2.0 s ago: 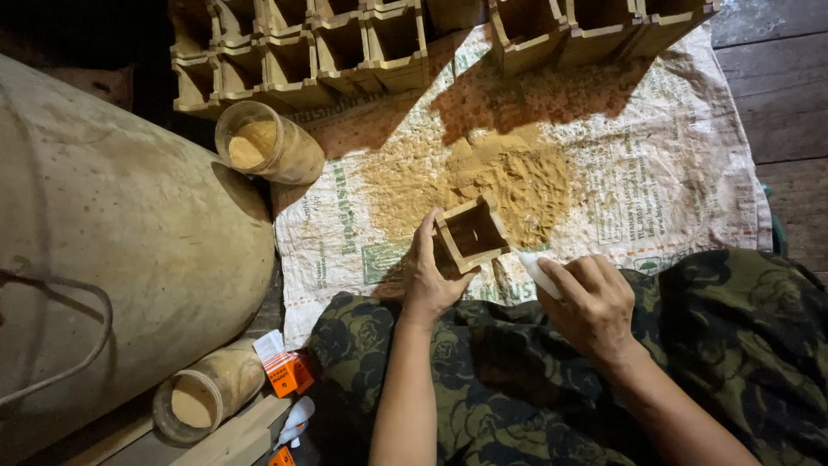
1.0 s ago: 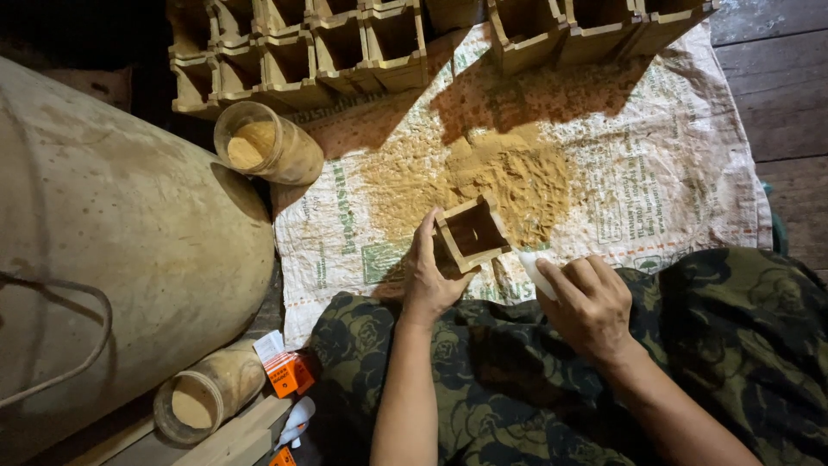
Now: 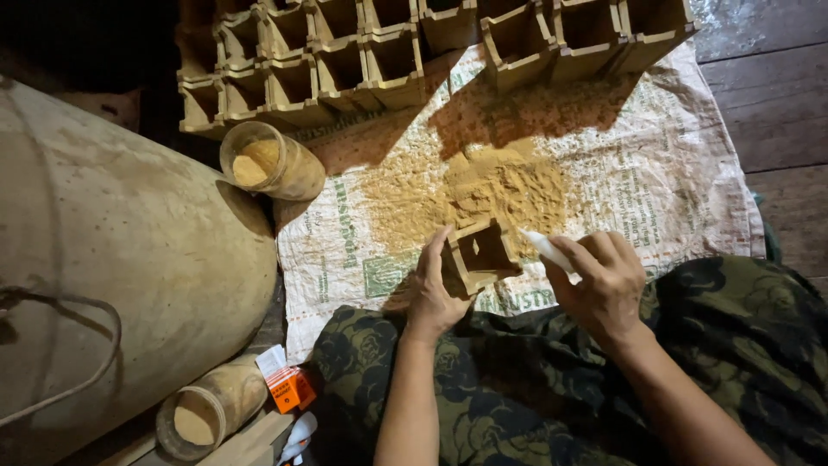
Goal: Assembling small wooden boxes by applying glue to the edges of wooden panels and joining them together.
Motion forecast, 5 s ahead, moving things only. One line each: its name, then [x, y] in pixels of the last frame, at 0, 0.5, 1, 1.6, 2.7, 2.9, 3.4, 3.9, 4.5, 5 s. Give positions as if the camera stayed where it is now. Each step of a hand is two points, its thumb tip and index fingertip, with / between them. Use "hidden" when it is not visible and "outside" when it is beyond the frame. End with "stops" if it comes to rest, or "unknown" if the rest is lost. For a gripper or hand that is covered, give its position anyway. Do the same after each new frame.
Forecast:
small wooden box: [481, 258] [483, 257] [481, 258] [483, 258] [483, 259] [481, 258] [478, 245] [478, 243] [477, 242] [464, 248]
white glue bottle: [550, 251] [533, 245] [529, 247] [516, 255] [499, 260] [520, 261] [510, 284] [503, 289] [503, 285] [618, 227]
left hand: [480, 282]/[449, 224] [477, 279]/[449, 223] [484, 280]/[452, 225] [485, 279]/[457, 228] [472, 281]/[457, 233] [483, 284]/[454, 227] [480, 281]/[446, 215] [475, 277]/[445, 217] [475, 275]/[443, 217] [488, 275]/[426, 221]
right hand: [552, 249]/[552, 243] [542, 246]/[539, 240] [538, 245]/[535, 244] [526, 256]/[523, 247] [508, 256]/[503, 252] [530, 260]/[526, 256] [523, 281]/[514, 279] [517, 289]/[507, 281] [517, 292]/[509, 281] [606, 228]/[627, 219]

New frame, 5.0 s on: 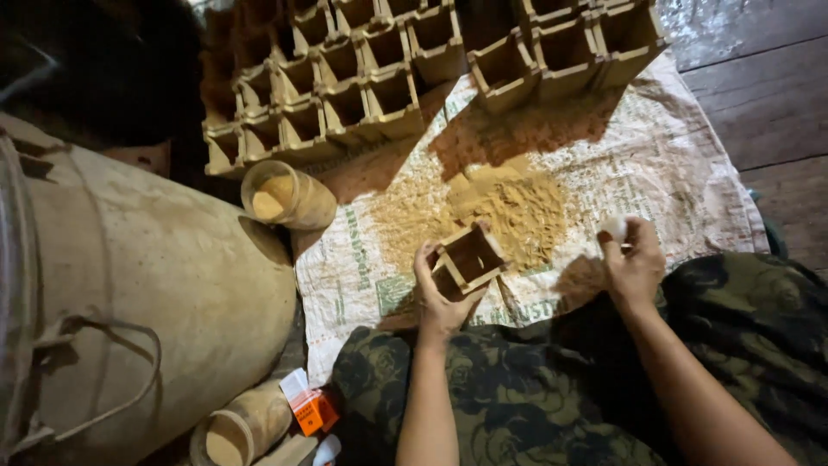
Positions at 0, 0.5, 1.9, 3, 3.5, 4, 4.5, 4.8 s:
small wooden box: [467, 261] [408, 262] [439, 270] [427, 254] [443, 254] [453, 255] [502, 241] [543, 150]
left hand: [492, 286]/[430, 239] [374, 270]/[402, 248] [462, 281]/[404, 267] [456, 263]/[392, 254] [463, 271]/[403, 261] [475, 275]/[410, 262] [411, 269]/[395, 237] [390, 234]/[381, 227]
right hand: [605, 234]/[624, 224] [612, 225]/[626, 216] [636, 258]/[645, 220] [506, 257]/[499, 241] [488, 265]/[475, 253] [486, 265]/[472, 264] [524, 258]/[520, 254] [561, 186]/[560, 175]

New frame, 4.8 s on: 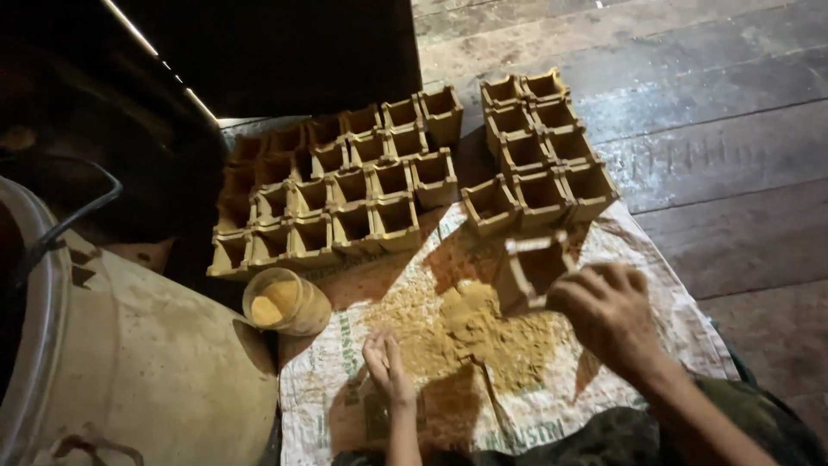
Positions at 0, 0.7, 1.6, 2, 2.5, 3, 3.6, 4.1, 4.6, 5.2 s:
small wooden box: [534, 272] [482, 149] [488, 167] stops
small wooden box: [441, 114] [441, 114] [441, 114] [441, 114] [447, 103] [450, 78] [378, 274] [377, 265] stops
small wooden box: [435, 179] [435, 179] [435, 179] [435, 179] [435, 179] [435, 179] [435, 179] [436, 166] [435, 153] [473, 375]
left hand: [387, 340]/[377, 332] [380, 335]/[373, 332] [386, 334]/[379, 331] [388, 337]/[382, 334] [401, 361]/[395, 349] [386, 335]/[384, 328] [374, 341]/[375, 335] [375, 333]/[379, 330] [380, 337]/[380, 333] [410, 339]/[415, 337]
right hand: [551, 303]/[550, 293] [501, 152]/[499, 153] [510, 183]/[506, 193] [482, 186]/[488, 172] [466, 122]/[446, 107] [443, 88]/[462, 89] [403, 306]/[379, 286] [464, 193]/[441, 170] [448, 164]/[443, 165] [490, 394]/[473, 389]

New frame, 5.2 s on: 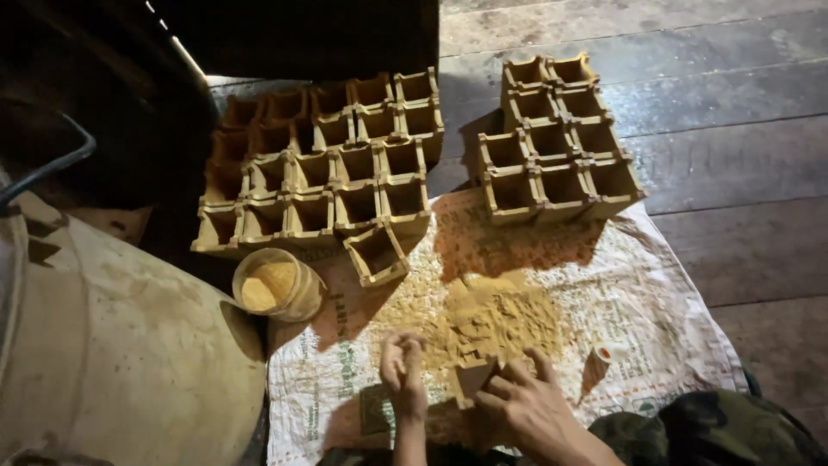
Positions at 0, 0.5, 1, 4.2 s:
small wooden box: [479, 382] [473, 382] [442, 355] [436, 354]
left hand: [414, 341]/[418, 338] [468, 391]/[477, 367] [426, 364]/[407, 384] [450, 372]/[432, 348]
right hand: [494, 403]/[477, 396] [490, 394]/[473, 365] [546, 368]/[541, 346] [463, 148]/[483, 144]

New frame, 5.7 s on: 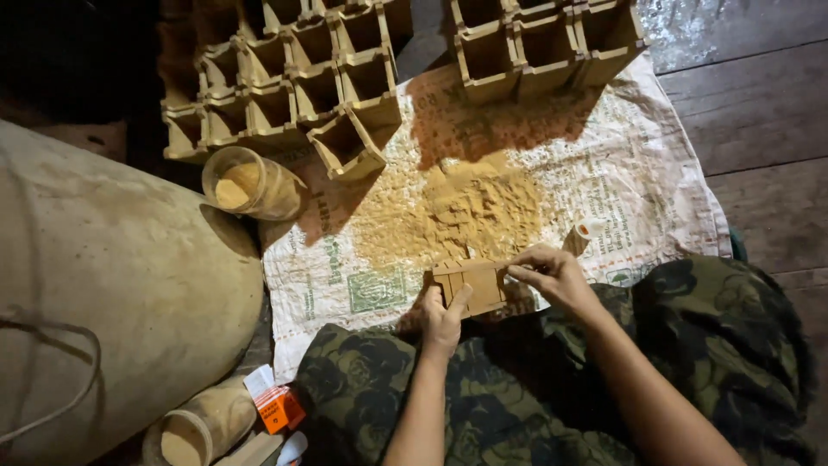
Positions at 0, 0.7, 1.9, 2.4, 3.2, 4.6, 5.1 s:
left hand: [459, 294]/[453, 291] [465, 297]/[456, 287] [472, 300]/[457, 283] [476, 291]/[451, 283] [474, 296]/[465, 284] [486, 292]/[435, 281] [486, 302]/[469, 283]
right hand: [509, 276]/[507, 268] [499, 285]/[504, 264] [494, 283]/[505, 264] [495, 273]/[505, 260] [481, 301]/[488, 270] [527, 241]/[533, 244] [478, 291]/[474, 276]

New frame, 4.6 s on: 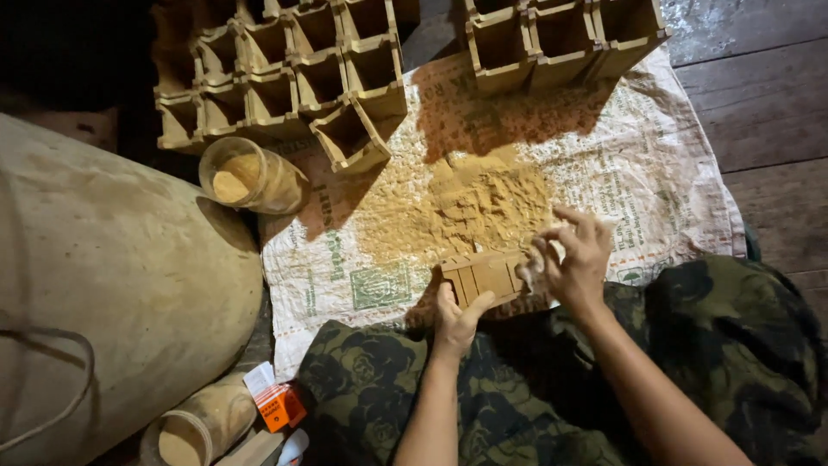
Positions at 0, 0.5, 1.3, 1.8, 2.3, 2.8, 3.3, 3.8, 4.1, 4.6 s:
left hand: [495, 289]/[441, 277] [493, 299]/[475, 279] [497, 293]/[448, 283] [495, 295]/[477, 283] [494, 300]/[451, 283] [496, 291]/[444, 280] [486, 306]/[464, 286] [475, 309]/[470, 281] [478, 308]/[471, 281] [501, 281]/[449, 269]
right hand: [538, 237]/[544, 240] [489, 289]/[484, 273] [516, 223]/[520, 222] [486, 266]/[488, 254] [481, 267]/[480, 251] [512, 210]/[514, 207] [488, 264]/[491, 260] [467, 262]/[472, 254] [464, 267]/[464, 247] [513, 215]/[517, 214]

